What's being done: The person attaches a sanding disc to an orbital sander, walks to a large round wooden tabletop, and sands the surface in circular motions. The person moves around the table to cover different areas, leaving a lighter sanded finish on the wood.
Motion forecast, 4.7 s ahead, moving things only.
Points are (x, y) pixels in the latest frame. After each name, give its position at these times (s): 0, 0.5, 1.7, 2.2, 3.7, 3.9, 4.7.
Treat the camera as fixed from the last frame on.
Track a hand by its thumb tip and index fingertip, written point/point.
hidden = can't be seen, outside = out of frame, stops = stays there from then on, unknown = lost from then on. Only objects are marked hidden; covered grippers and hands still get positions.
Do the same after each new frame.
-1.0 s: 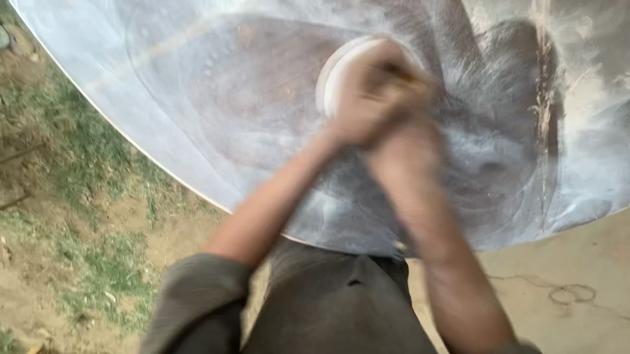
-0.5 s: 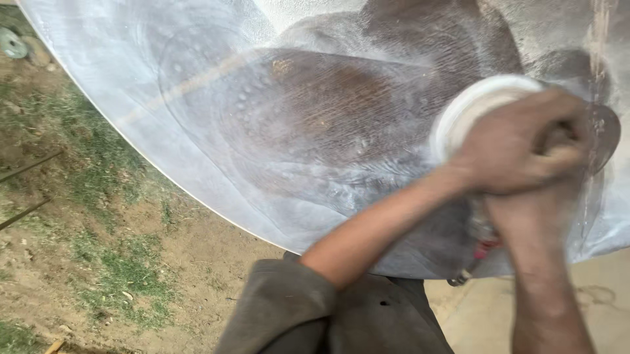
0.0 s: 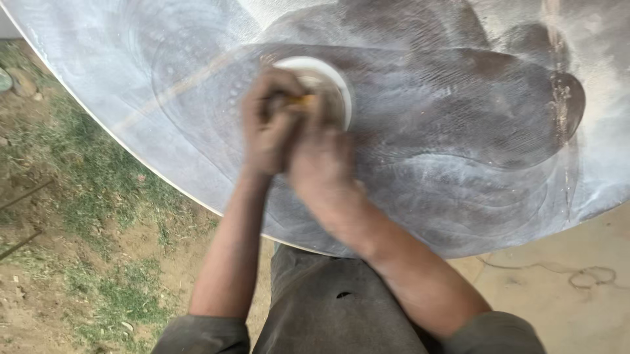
orbital sander with white disc: (307, 102) (444, 153) (486, 171) (320, 142) (348, 199) (475, 215) (272, 176)
left hand: (295, 108)/(299, 96) (478, 165)/(479, 148) (520, 183)/(521, 174) (322, 157)/(318, 149) (350, 217)/(348, 202) (507, 241)/(510, 226) (252, 177)/(253, 168)
right hand: (292, 123)/(314, 87) (439, 181)/(449, 158) (489, 207)/(500, 180) (338, 177)/(334, 138) (369, 205)/(358, 196) (468, 246)/(478, 220) (277, 200)/(278, 167)

